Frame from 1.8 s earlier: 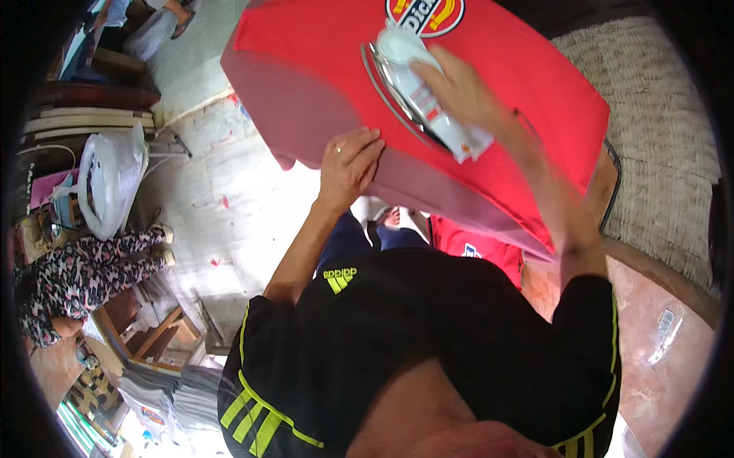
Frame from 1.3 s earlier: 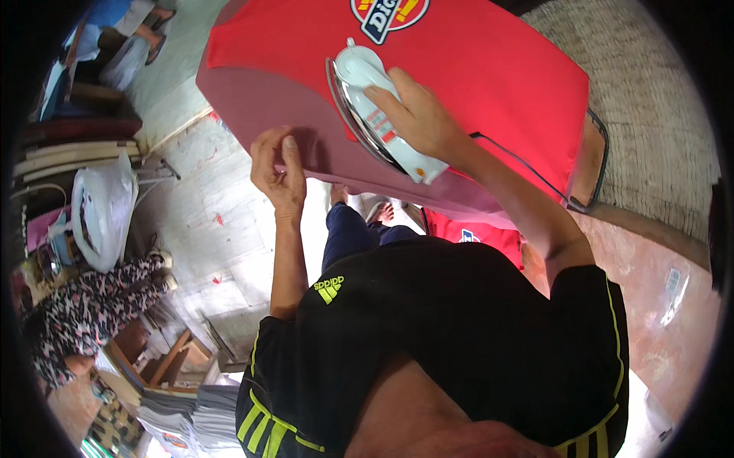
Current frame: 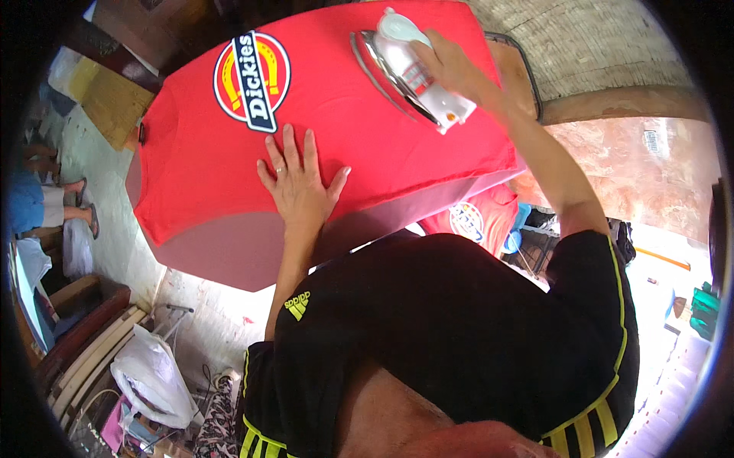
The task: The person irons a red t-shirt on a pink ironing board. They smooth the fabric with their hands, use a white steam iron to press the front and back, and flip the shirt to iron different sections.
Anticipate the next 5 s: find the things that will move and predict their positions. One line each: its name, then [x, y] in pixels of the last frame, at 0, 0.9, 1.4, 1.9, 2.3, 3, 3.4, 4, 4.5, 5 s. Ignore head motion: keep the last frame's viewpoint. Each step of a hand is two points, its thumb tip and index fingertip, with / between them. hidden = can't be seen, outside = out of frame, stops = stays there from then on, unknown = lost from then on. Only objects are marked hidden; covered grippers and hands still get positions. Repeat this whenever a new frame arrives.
white steam iron: [413, 76] [368, 113] [470, 37] [486, 78] [474, 47] [452, 107] [413, 173] [496, 140] [499, 101] [526, 77]
left hand: [343, 168]/[308, 131] [372, 189]/[363, 168] [441, 183]/[431, 138] [451, 192]/[455, 152] [453, 187]/[455, 156] [360, 197]/[338, 168] [332, 222]/[304, 200] [378, 171]/[356, 133] [373, 177]/[351, 139] [371, 179]/[348, 141]
right hand: [408, 42]/[416, 40] [354, 77]/[364, 75] [467, 7]/[472, 3] [488, 51]/[491, 43] outside/[479, 3] [440, 73]/[442, 57] [401, 156]/[399, 138] [503, 115]/[511, 94] [511, 75]/[514, 67] [530, 48]/[530, 54]

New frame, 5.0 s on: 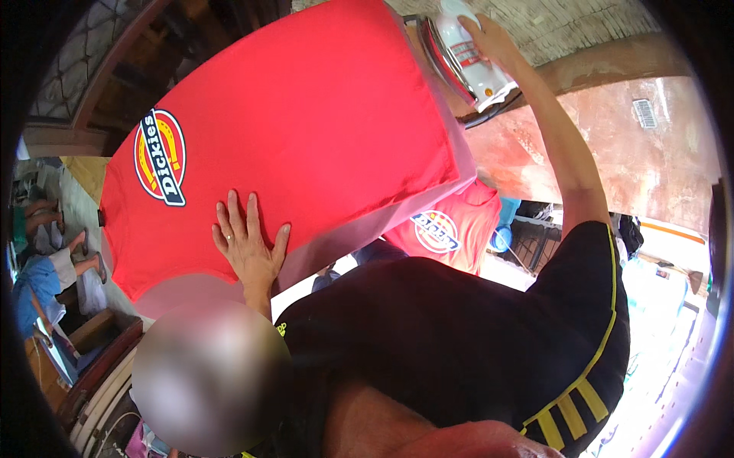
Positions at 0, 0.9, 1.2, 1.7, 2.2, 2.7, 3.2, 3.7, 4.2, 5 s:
red sleeveless Dickies t-shirt: [270, 149] [257, 147] [261, 143] [247, 157] [266, 198] [283, 205] [275, 187] [263, 200] [260, 198] [280, 185]
left hand: [285, 223]/[252, 193] [156, 271]/[137, 279] [136, 273]/[126, 290] [113, 300]/[113, 299] [154, 348]/[154, 349] [199, 353]/[198, 353] [111, 252]/[114, 258] [108, 244]/[109, 242] [136, 189]/[128, 182] [163, 124]/[161, 123]
right hand: [460, 20]/[469, 27] [431, 135]/[443, 111] [439, 137]/[450, 119] [478, 112]/[475, 101] [503, 168]/[496, 154] [483, 207]/[481, 193] [314, 112]/[312, 101] [170, 123]/[171, 119] [164, 121]/[159, 112] [387, 4]/[397, 2]

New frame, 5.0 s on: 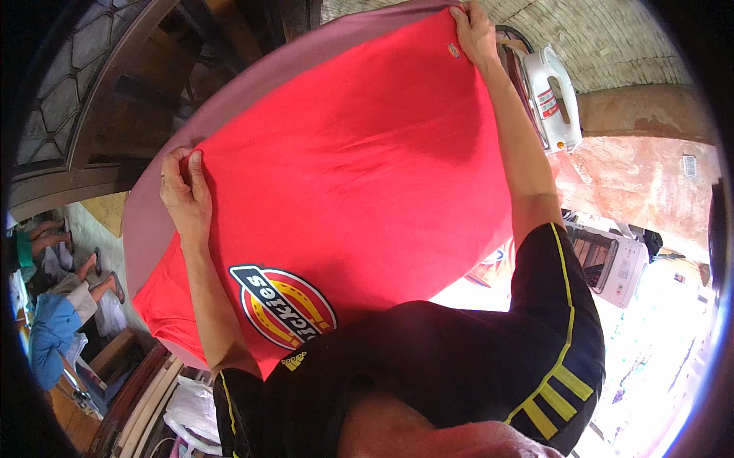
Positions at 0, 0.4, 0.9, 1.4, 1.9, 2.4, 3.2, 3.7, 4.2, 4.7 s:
red sleeveless Dickies t-shirt: [350, 218] [347, 215] [329, 227] [336, 216] [319, 227] [288, 253] [308, 233] [348, 215] stops
left hand: [196, 154]/[191, 152] [200, 154]/[193, 151] [205, 151]/[197, 149] [201, 151]/[193, 151] [207, 148]/[197, 146] [204, 254]/[166, 250] [140, 302]/[137, 300] [195, 274]/[160, 258] [311, 146]/[272, 105] [395, 131]/[372, 86]
right hand: [454, 10]/[461, 7] [444, 6]/[449, 2] [371, 72]/[364, 52] [395, 80]/[398, 31] [317, 137]/[290, 96] [253, 179]/[212, 152] [254, 181]/[212, 152] [242, 186]/[211, 154] [400, 89]/[405, 44] [418, 127]/[430, 83]

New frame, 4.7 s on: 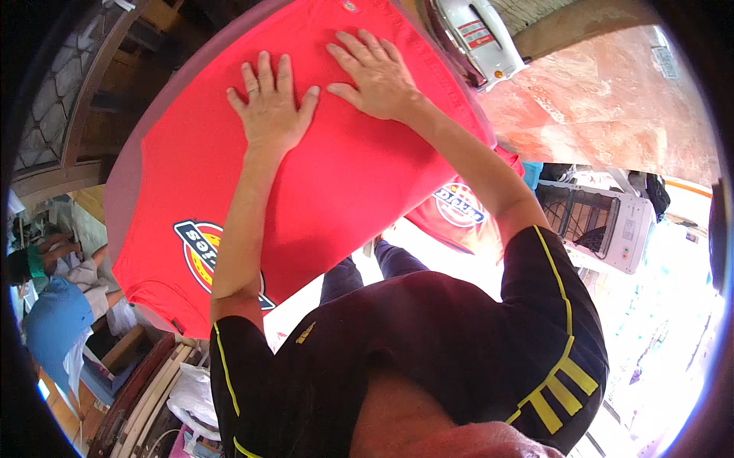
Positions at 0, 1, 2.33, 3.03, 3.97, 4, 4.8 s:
white steam iron: [475, 37] [469, 75] [385, 19] [376, 38] [375, 129] [373, 128] [265, 73]
left hand: [314, 90]/[284, 55] outside [280, 16]/[269, 18] [287, 11]/[277, 12] [210, 65]/[200, 69] [211, 64]/[201, 68] [160, 124]/[156, 126]
right hand: [334, 81]/[340, 39] [479, 52]/[482, 54] outside [356, 9]/[374, 0] [364, 109]/[387, 97] [361, 110]/[383, 97] [237, 68]/[254, 46]

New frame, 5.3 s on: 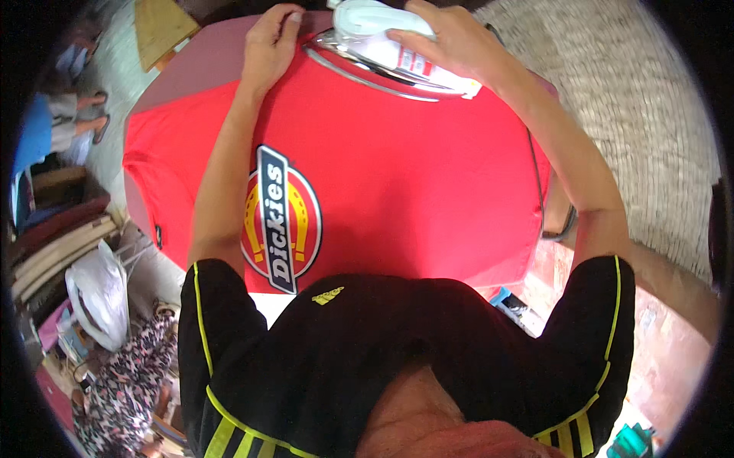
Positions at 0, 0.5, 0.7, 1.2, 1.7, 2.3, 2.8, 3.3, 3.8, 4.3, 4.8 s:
white steam iron: [399, 55] [524, 87] [557, 100] [554, 98] [419, 59] [365, 49] [211, 93] [154, 121] [156, 127] [156, 127] [278, 90]
left hand: [300, 15]/[300, 11] [312, 34]/[294, 31] [310, 35]/[291, 32] [306, 33]/[289, 34] [310, 29]/[297, 27] [146, 112]/[135, 123] [136, 111]/[141, 119] [136, 144]/[136, 147] [138, 148]/[138, 149] [138, 148]/[138, 149] [148, 109]/[140, 126]
right hand: [398, 38]/[418, 25] [533, 85]/[535, 76] [566, 98]/[567, 92] [567, 97]/[568, 88] [413, 38]/[434, 28] [358, 32]/[377, 17] [183, 83]/[204, 48] [125, 121]/[148, 86] [127, 124]/[145, 90] [128, 125]/[144, 93] [265, 82]/[272, 49]

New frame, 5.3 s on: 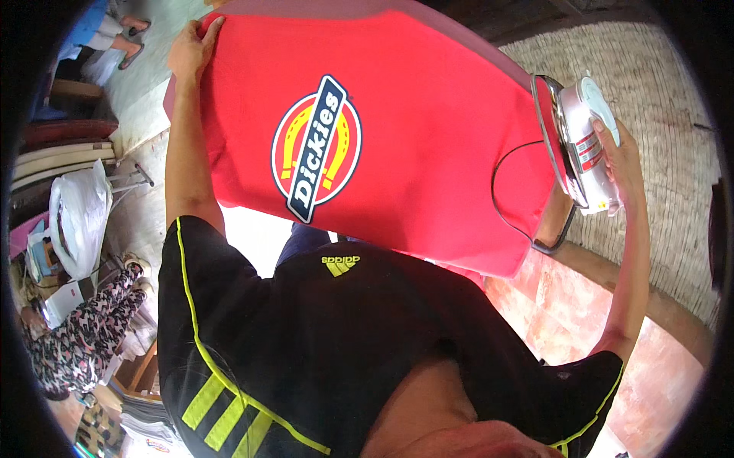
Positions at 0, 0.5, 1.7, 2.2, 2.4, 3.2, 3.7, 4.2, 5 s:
white steam iron: [583, 147] [433, 89] [234, 28] [493, 55] [600, 184] [423, 161] [398, 229] [486, 161] [546, 150]
left hand: [223, 19]/[203, 28] [221, 20]/[205, 27] [195, 52]/[182, 46] [315, 55]/[298, 27] [450, 144]/[446, 97] [347, 203]/[349, 194] [346, 162]/[343, 122] [397, 185]/[409, 144] [426, 71]/[422, 29]
right hand: [592, 121]/[588, 122] [439, 74]/[457, 77] [207, 15]/outside [487, 10]/[496, 10] [637, 155]/[631, 153] [441, 137]/[448, 134] [405, 231]/[413, 228] [514, 145]/[513, 156] [575, 130]/[572, 136]

